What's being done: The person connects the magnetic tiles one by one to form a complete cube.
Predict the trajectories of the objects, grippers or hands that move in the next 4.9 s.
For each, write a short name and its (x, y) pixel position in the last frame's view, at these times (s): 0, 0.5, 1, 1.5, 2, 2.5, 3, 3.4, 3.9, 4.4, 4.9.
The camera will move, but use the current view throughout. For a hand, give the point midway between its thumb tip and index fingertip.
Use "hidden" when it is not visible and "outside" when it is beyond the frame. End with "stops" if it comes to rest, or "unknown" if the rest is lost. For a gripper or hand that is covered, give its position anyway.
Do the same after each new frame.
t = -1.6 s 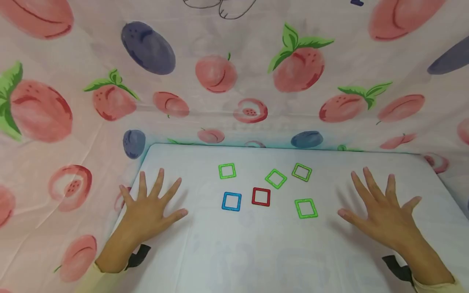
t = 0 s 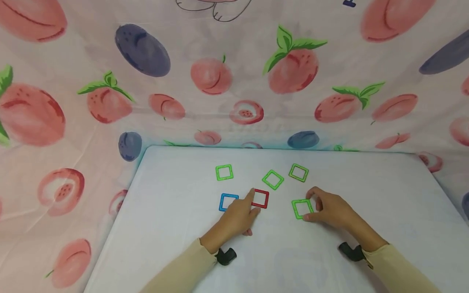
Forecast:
red square magnetic tile: (259, 199) (264, 230) stops
green square magnetic tile: (303, 209) (305, 210) (294, 216) (283, 220) (281, 218) (280, 220) (275, 222) (273, 221) (273, 220) (269, 219) (261, 217)
left hand: (259, 201) (264, 226) (260, 229) (260, 230) (262, 229) (262, 230) (262, 230) (263, 228) (263, 228) (260, 229) (260, 220)
right hand: (305, 209) (307, 215) (298, 211) (289, 221) (288, 220) (287, 221) (284, 224) (280, 224) (282, 223) (276, 219) (270, 216)

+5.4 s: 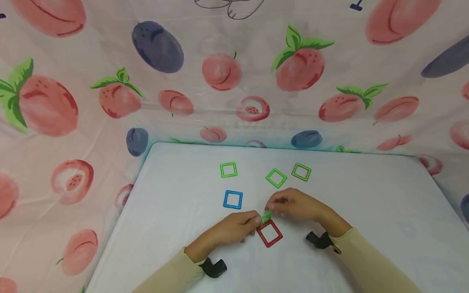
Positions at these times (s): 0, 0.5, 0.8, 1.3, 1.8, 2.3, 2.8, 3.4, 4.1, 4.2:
red square magnetic tile: (270, 234) (270, 232) (270, 232) (268, 232) (267, 232) (266, 221) stops
green square magnetic tile: (265, 217) (266, 218) (267, 218) (265, 219) (262, 217) (256, 212) (256, 209) stops
blue square magnetic tile: (233, 199) (233, 199) (236, 198) (258, 198) (272, 203) (276, 201) (267, 201) stops
right hand: (268, 208) (245, 196) (245, 200) (263, 206) (277, 211) (280, 209) (271, 202) stops

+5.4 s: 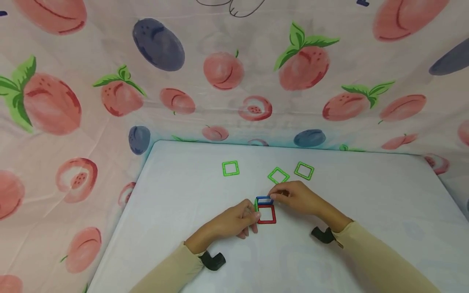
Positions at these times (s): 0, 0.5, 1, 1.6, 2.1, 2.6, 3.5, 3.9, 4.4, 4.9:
green square magnetic tile: (231, 168) (231, 168) (231, 168) (231, 168) (235, 175) (248, 173) (280, 204) (275, 203) stops
left hand: (258, 216) (257, 201) stops
right hand: (270, 197) (264, 196) (261, 190) (243, 176) (241, 180) (254, 181) (283, 206) (279, 205) (276, 205) (277, 211)

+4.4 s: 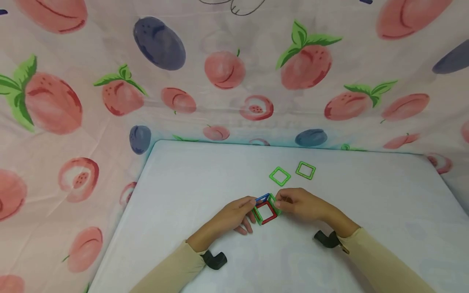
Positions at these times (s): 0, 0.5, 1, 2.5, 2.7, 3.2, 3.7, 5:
green square magnetic tile: (257, 215) (257, 216) (260, 218) (266, 224) stops
blue square magnetic tile: (262, 199) (261, 200) (262, 201) (257, 211) stops
green square magnetic tile: (280, 177) (280, 177) (280, 177) (287, 205) (288, 210) (278, 213) stops
left hand: (260, 202) (258, 205) (259, 209) (260, 216) (260, 217) (260, 217) (259, 203) (264, 206)
right hand: (277, 205) (278, 211) (280, 210) (290, 213) (288, 214) (275, 213) (277, 203) (297, 179)

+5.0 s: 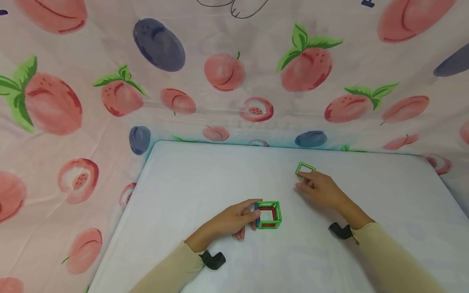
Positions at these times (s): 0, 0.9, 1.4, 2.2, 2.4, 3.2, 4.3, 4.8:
green square magnetic tile: (306, 171) (295, 197) (267, 207) (266, 212) stops
right hand: (297, 180) (298, 206) (273, 219) (272, 215) (273, 215) (271, 215) stops

